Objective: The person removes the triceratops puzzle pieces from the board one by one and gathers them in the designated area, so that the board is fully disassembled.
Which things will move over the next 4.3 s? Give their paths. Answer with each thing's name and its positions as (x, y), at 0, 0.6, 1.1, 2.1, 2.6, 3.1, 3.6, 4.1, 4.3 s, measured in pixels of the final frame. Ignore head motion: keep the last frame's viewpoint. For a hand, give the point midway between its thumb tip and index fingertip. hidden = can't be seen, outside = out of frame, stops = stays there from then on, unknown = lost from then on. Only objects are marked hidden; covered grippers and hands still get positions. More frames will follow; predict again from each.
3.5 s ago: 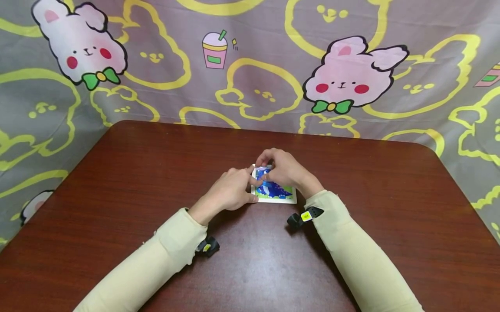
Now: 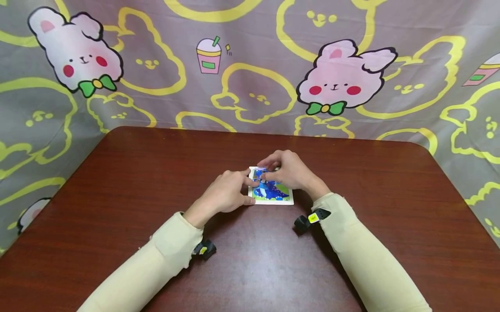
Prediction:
blue and pink corner puzzle piece: (259, 173) (269, 170) (289, 166) (311, 168) stops
right hand: (260, 172) (271, 170) (292, 166) (314, 166) (310, 170) (312, 166) (290, 164) (270, 173) (269, 176)

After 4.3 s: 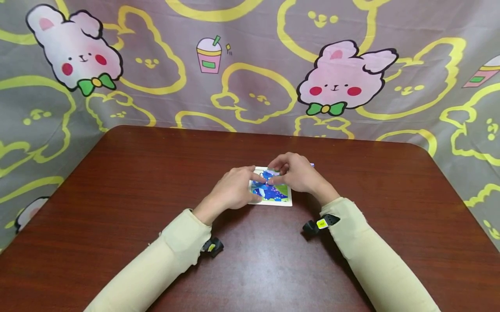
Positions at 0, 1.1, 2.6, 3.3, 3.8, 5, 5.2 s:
blue and pink edge puzzle piece: (268, 174) (268, 175) (268, 175) (270, 174) (276, 170) (304, 160) (311, 161)
right hand: (269, 176) (269, 176) (268, 176) (270, 174) (274, 171) (303, 160) (311, 161)

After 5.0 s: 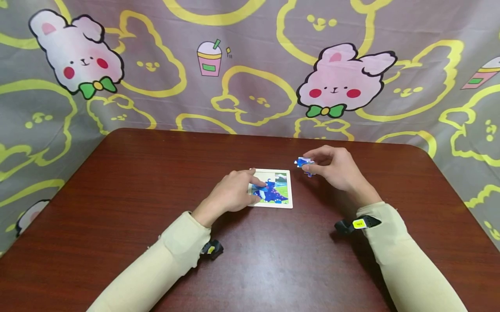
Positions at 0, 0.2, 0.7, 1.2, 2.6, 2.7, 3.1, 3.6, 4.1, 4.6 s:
blue and pink edge puzzle piece: (304, 162) (311, 163) (328, 168) stops
right hand: (303, 162) (311, 162) (327, 167) (328, 170) (328, 172) (327, 172) (328, 166) (300, 166) (282, 180) (282, 182)

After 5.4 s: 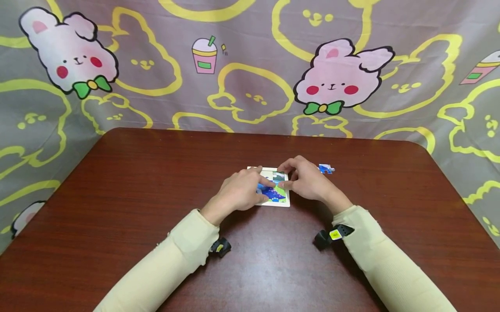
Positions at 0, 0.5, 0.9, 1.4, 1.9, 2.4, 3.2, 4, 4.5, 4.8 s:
green and white corner puzzle piece: (279, 177) (279, 176) (279, 176) (280, 174) (279, 173) (278, 175) (279, 176) (280, 176) (288, 170) (296, 166)
right hand: (280, 178) (277, 177) (276, 177) (276, 176) (276, 175) (278, 176) (278, 175) (281, 172) (290, 167) (297, 163)

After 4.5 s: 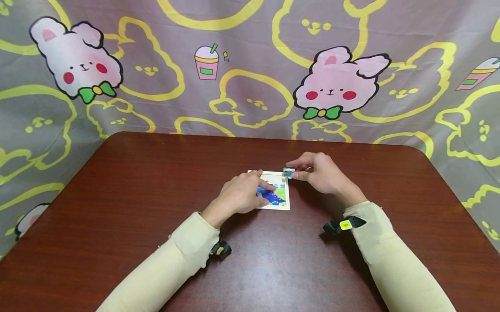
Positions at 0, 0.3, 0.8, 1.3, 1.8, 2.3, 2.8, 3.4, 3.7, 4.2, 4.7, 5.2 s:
green and white corner puzzle piece: (288, 173) (296, 169) (312, 163) (334, 165) (344, 172) stops
right hand: (290, 171) (296, 167) (315, 162) (336, 165) (346, 171) (346, 174) (346, 174) (343, 164) (329, 159) (298, 163) (270, 177) (259, 188)

